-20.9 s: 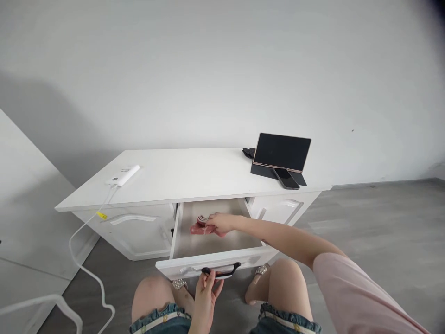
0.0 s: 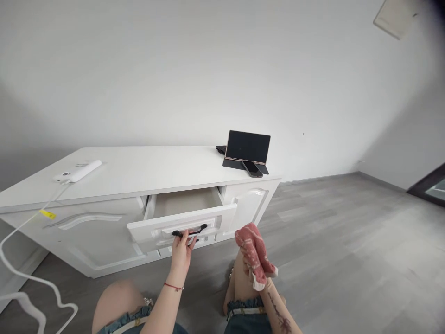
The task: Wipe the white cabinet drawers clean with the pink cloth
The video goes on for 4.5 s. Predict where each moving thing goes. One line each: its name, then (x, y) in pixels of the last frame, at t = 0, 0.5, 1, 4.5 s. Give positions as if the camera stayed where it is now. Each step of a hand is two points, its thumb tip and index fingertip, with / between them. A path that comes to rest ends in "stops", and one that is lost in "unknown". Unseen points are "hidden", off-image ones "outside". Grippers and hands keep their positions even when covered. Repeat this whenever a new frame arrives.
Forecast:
pink cloth: hidden hidden (210, 208) (190, 200)
white drawer with black handle: (186, 226) (190, 246) (190, 256) (189, 260)
left hand: (188, 231)/(185, 235) (189, 253)/(187, 257) (188, 258)/(187, 262) (191, 259)/(186, 263)

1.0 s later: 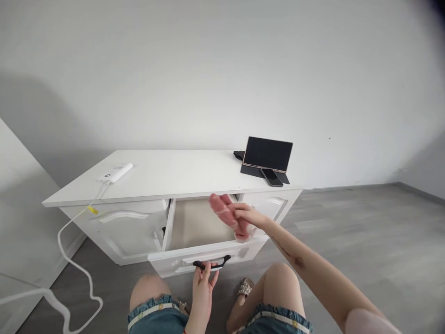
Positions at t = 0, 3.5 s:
pink cloth: (230, 215) (209, 203)
right hand: (233, 213)/(224, 212) (213, 206)/(208, 204)

